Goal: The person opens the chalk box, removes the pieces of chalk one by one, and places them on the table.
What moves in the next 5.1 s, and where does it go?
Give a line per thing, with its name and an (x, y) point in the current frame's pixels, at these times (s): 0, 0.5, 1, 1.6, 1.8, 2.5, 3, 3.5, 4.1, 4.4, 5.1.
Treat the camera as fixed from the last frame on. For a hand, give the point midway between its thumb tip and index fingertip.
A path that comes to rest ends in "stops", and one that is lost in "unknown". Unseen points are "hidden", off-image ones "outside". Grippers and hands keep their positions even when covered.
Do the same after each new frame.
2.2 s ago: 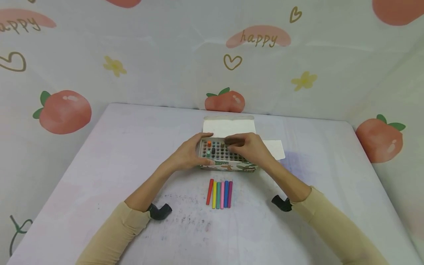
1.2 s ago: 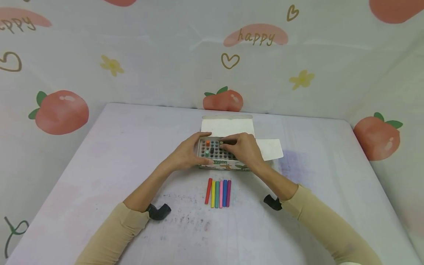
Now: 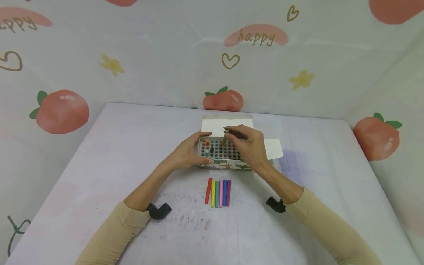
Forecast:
olive-brown chalk stick: (225, 140) (234, 144) (242, 154) (243, 166) (243, 171) (238, 185) (234, 191) stops
right hand: (223, 133) (232, 136) (241, 144) (242, 156) (241, 160) (237, 173) (234, 181) (233, 183) (234, 183) (231, 179) (224, 165)

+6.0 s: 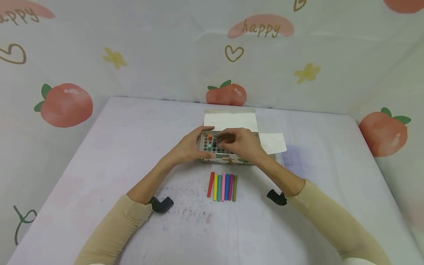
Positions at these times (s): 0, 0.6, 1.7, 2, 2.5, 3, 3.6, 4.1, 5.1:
black chalk stick: (214, 144) (214, 144) (215, 143) (215, 141) (218, 139) (230, 144) (241, 155) (244, 168) (241, 186)
right hand: (216, 143) (213, 145) (212, 140) (213, 138) (217, 132) (229, 135) (240, 146) (242, 158) (241, 177)

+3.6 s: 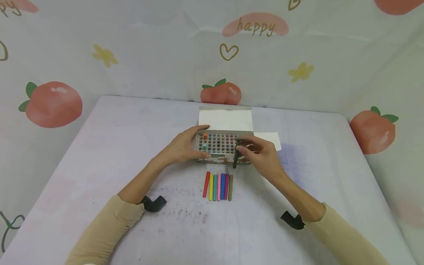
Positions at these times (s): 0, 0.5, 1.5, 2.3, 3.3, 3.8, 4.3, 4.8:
black chalk stick: (237, 155) (239, 168) (236, 186) stops
right hand: (236, 145) (237, 158) (236, 176) (235, 177) (228, 158) (221, 149) (214, 145) (206, 145)

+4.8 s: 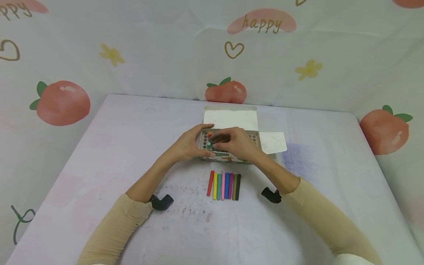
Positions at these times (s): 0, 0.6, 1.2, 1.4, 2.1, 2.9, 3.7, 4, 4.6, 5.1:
mint green chalk stick: (209, 145) (209, 145) (209, 144) (209, 142) (214, 138) (234, 145) (246, 161) (248, 168) (245, 182) (244, 188)
right hand: (210, 144) (208, 147) (206, 145) (206, 141) (213, 132) (233, 136) (247, 152) (247, 159) (243, 173) (243, 179)

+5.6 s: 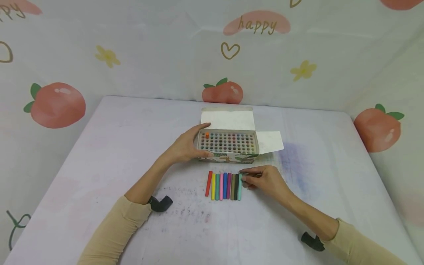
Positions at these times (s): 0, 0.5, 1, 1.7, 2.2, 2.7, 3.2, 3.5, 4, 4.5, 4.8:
right hand: (240, 179) (240, 176) (235, 162) (228, 146) (219, 137) (211, 134) (207, 135) (205, 137) (205, 137) (205, 132) (208, 126)

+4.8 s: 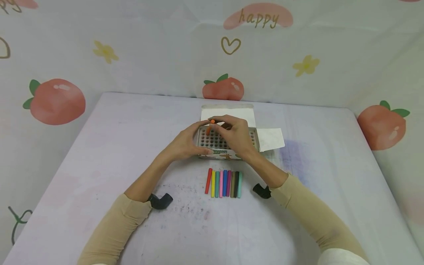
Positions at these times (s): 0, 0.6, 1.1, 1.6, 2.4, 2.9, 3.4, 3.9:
orange chalk stick: (211, 128) (219, 130) (235, 136) (245, 146) (254, 164) (252, 176) (246, 183) (245, 185)
right hand: (208, 124) (217, 122) (232, 127) (242, 136) (254, 154) (251, 166) (247, 173) (245, 175)

